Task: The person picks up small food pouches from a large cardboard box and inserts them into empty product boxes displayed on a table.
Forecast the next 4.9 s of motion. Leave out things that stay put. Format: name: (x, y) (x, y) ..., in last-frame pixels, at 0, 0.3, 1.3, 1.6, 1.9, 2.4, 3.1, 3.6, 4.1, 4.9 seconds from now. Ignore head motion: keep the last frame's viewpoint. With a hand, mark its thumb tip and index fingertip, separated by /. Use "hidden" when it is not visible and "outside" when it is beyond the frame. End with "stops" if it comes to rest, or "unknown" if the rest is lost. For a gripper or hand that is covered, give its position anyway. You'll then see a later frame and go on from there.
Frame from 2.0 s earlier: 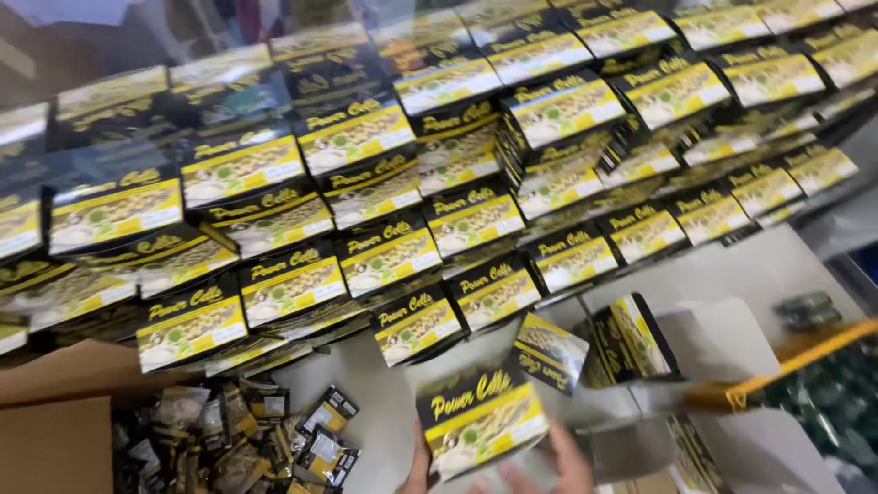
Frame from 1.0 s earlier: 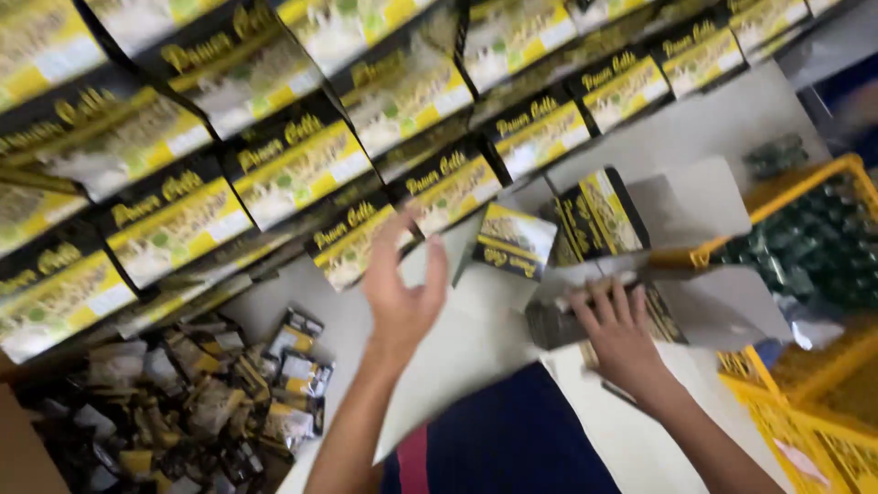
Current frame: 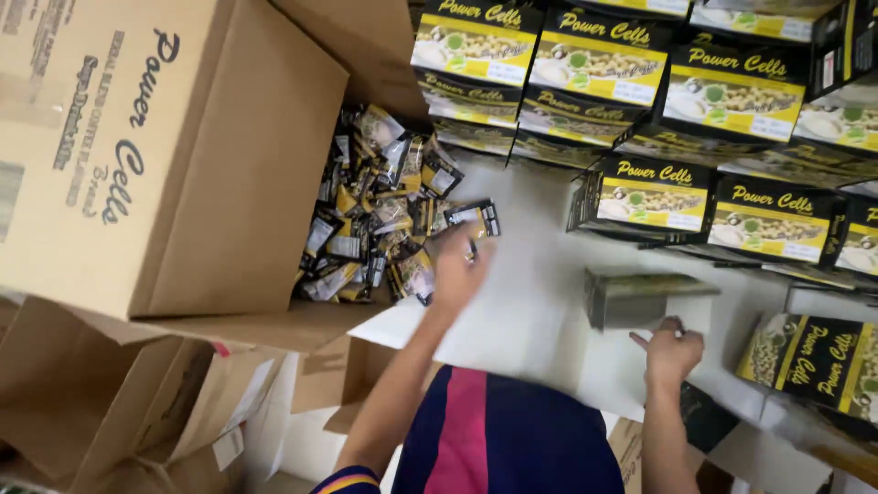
black and yellow pouch: hidden (467, 247) (489, 298) (487, 299) (487, 299) (487, 299) (487, 299) (487, 299) (512, 319) (550, 350)
black and yellow pouch: (473, 220) (473, 220) (497, 231) (517, 265) (549, 260) stops
black and yellow pouch: hidden (416, 274) (416, 274) (419, 268) (424, 269) (434, 264) (457, 285) (457, 285) (483, 284) (523, 283)
left hand: (498, 253)/(481, 229) (488, 269)/(450, 229) (472, 307)/(462, 291) (459, 289)/(452, 262) (440, 286)/(412, 271) (446, 272)/(423, 250) (442, 265)/(414, 238) (463, 224)/(449, 197) (482, 257)/(466, 226) (523, 325)/(531, 296)
right hand: (666, 317)/(670, 321) (590, 363)/(601, 345) (496, 244)/(505, 230) (508, 290)/(516, 259) (459, 282)/(462, 251) (458, 244)/(465, 209) (453, 248)/(453, 217) (477, 220)/(488, 187) (500, 243)/(516, 215) (564, 358)/(564, 334)

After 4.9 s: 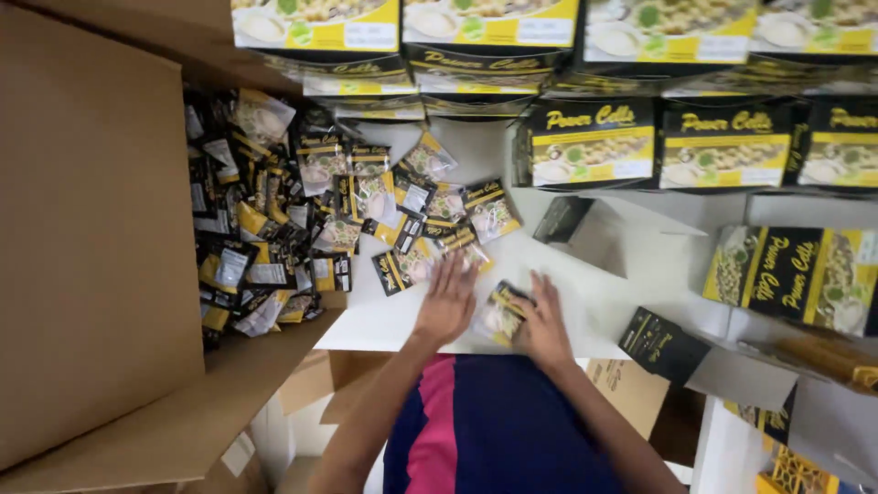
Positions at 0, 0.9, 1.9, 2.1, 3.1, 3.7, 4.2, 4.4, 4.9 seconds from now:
open Power Cells box: (587, 233) (587, 233) (587, 233) (587, 233) (608, 220) (583, 234) (578, 233) (582, 232) (572, 248)
black and yellow pouch: (502, 313) (525, 307) (548, 311) (538, 309) (687, 246) (597, 243) (591, 239) hidden hidden
black and yellow pouch: (460, 247) (475, 274) (471, 295) (477, 297) (604, 236) hidden hidden hidden hidden
left hand: (469, 293)/(470, 260) (463, 302)/(470, 269) (488, 320)/(486, 292) (501, 324)/(495, 279) (602, 267)/(608, 253) (572, 264)/(572, 244) (567, 263)/(570, 240) (563, 262)/(567, 241) (519, 281)/(522, 279)
right hand: (519, 317)/(515, 291) (529, 331)/(568, 303) (538, 330)/(558, 299) (518, 324)/(540, 287) (689, 269)/(701, 247) (591, 262)/(595, 266) (632, 303)/(621, 259) (587, 269)/(582, 226) (565, 272)/(552, 257)

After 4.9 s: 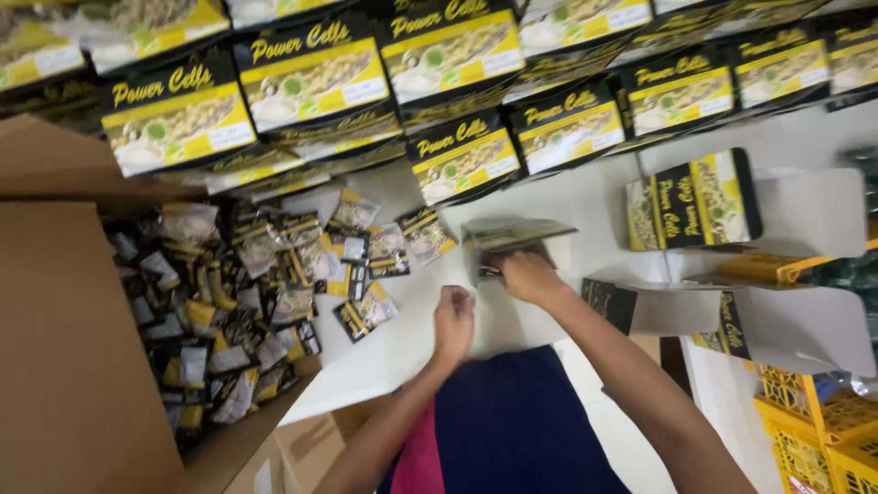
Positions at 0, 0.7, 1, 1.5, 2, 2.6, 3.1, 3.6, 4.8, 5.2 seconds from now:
open Power Cells box: (510, 252) (493, 234) (493, 234) (493, 234) (493, 234) (493, 234) (518, 273) (518, 295) (544, 245) (518, 241)
black and yellow pouch: (427, 235) (427, 235) (431, 246) (461, 308) (498, 331) (524, 328) (561, 342) (528, 366) hidden hidden
black and yellow pouch: (387, 250) (387, 250) (397, 275) (414, 316) (432, 332) (501, 346) (547, 352) (526, 372) hidden hidden
left hand: (469, 296)/(475, 293) (424, 290)/(418, 269) (415, 312)/(403, 280) (452, 345)/(428, 307) (427, 356)/(427, 326) (515, 331)/(499, 309) (492, 306)/(467, 277) (495, 325)/(472, 284) (512, 284)/(519, 267) (481, 273)/(495, 274)
right hand: (509, 276)/(494, 266) (494, 295)/(490, 272) (425, 300)/(418, 270) (452, 341)/(440, 308) (486, 341)/(491, 313) (519, 344)/(511, 334) (566, 341)/(565, 328) (548, 377)/(535, 368) (526, 281)/(530, 251) (517, 311)/(514, 255)

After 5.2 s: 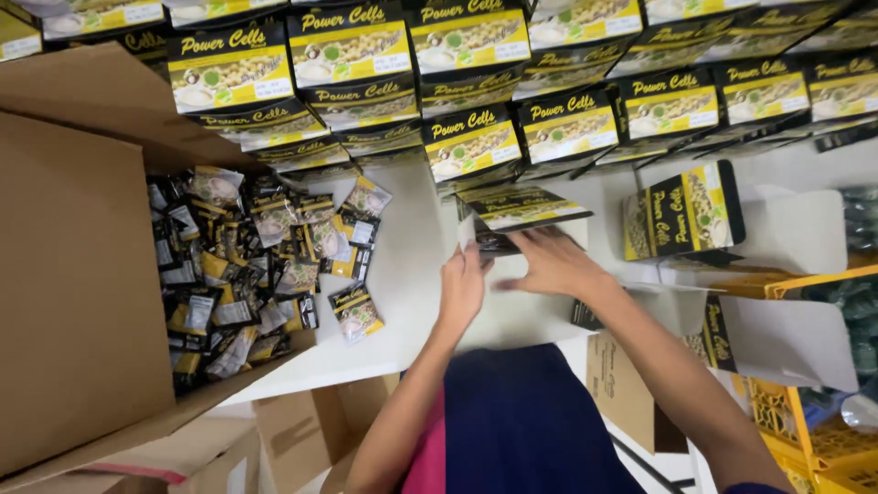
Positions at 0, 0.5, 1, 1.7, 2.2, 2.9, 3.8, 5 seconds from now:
open Power Cells box: (510, 226) (485, 232) (487, 217) (484, 226) (484, 226) (484, 226) (489, 223) (483, 228)
black and yellow pouch: (355, 312) (355, 312) (355, 312) (359, 322) (414, 312) (424, 321) (481, 231) hidden
black and yellow pouch: hidden hidden hidden (403, 291) (444, 298) (494, 327) (506, 213) hidden
black and yellow pouch: hidden hidden hidden (395, 278) (400, 252) (400, 252) (400, 252) (439, 281)
black and yellow pouch: (357, 228) (357, 228) (357, 228) (357, 228) (357, 228) (357, 228) (357, 228) (358, 249)
left hand: (470, 243)/(484, 249) (441, 241)/(452, 250) (402, 272)/(376, 258) (371, 332)/(348, 321) (430, 334)/(410, 309) (414, 365)/(430, 322) (502, 245)/(491, 228) (373, 260)/(352, 242)
right hand: (502, 283)/(503, 230) (495, 249)/(473, 230) (473, 254)/(459, 218) (402, 307)/(404, 287) (451, 305)/(460, 282) (496, 329)/(495, 315) (523, 229)/(503, 209) (420, 310)/(424, 285)

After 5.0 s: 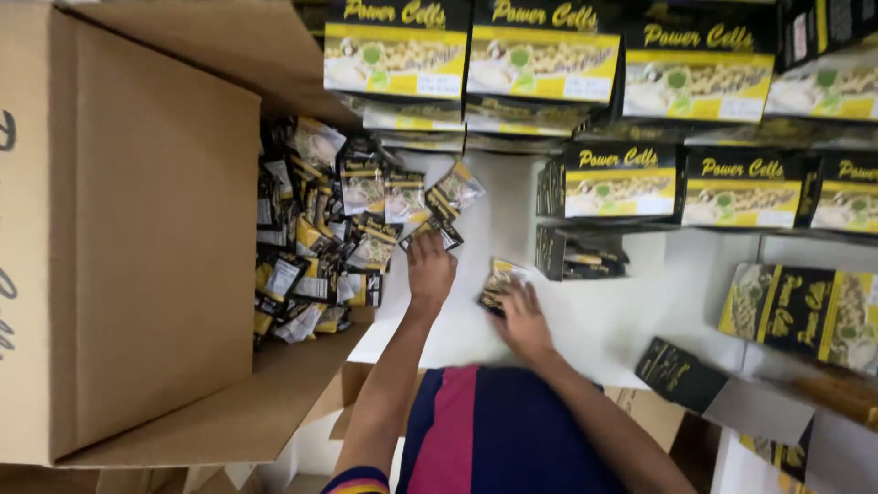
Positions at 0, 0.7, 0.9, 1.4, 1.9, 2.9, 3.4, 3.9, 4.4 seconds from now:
black and yellow pouch: (503, 287) (506, 321) (536, 347) (663, 268) hidden hidden hidden hidden hidden
black and yellow pouch: (432, 236) (471, 292) (472, 307) (596, 258) hidden hidden hidden hidden hidden
black and yellow pouch: (456, 188) (456, 188) (456, 188) (456, 188) (456, 188) (499, 310) (512, 324) (552, 346) hidden
black and yellow pouch: (405, 198) (405, 198) (405, 198) (405, 198) (405, 198) (465, 324) (465, 326) (451, 347) (590, 279)
left hand: (451, 255)/(434, 232) (480, 326)/(483, 291) (475, 334)/(483, 306) (611, 281)/(615, 253) (577, 267)/(573, 256) (467, 341)/(460, 306) (461, 369)/(470, 321) (436, 376)/(448, 350) (573, 317)/(591, 287)
right hand: (489, 320)/(499, 296) (511, 337)/(523, 296) (543, 353)/(555, 328) (699, 289)/(699, 261) (597, 256)/(592, 249) (492, 346)/(499, 314) (505, 340)/(519, 295) (575, 358)/(572, 339) (598, 269)/(592, 246)

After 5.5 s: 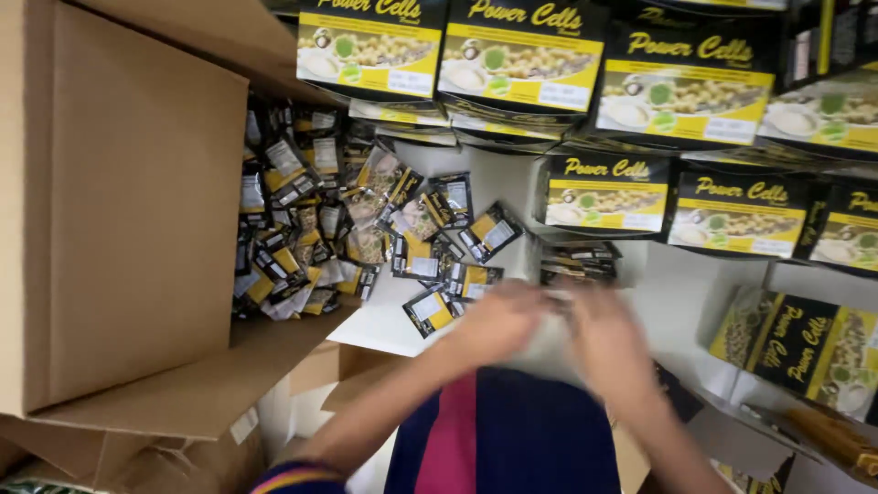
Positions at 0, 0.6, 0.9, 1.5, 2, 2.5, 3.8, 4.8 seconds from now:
black and yellow pouch: (432, 312) (443, 314) (468, 327) (497, 354) (597, 265) hidden hidden hidden
black and yellow pouch: (473, 281) (499, 327) (516, 340) (569, 390) (721, 312) hidden hidden hidden
black and yellow pouch: (490, 231) (490, 231) (490, 231) (490, 231) (490, 231) (490, 231) (509, 354) (678, 312)
black and yellow pouch: (418, 257) (418, 257) (418, 257) (418, 257) (418, 257) (418, 257) (470, 328) (597, 281)
left hand: (525, 317)/(536, 301) (441, 326)/(442, 322) (473, 342)/(465, 305) (492, 370)/(501, 344) (590, 276)/(584, 258) (580, 287)/(569, 247) (472, 340)/(458, 304) (574, 298)/(587, 267)
right hand: (562, 323)/(561, 300) (523, 328)/(524, 313) (516, 342)/(541, 317) (559, 377)/(566, 361) (654, 296)/(650, 269) (590, 260)/(583, 243) (533, 348)/(551, 325) (652, 315)/(665, 287)

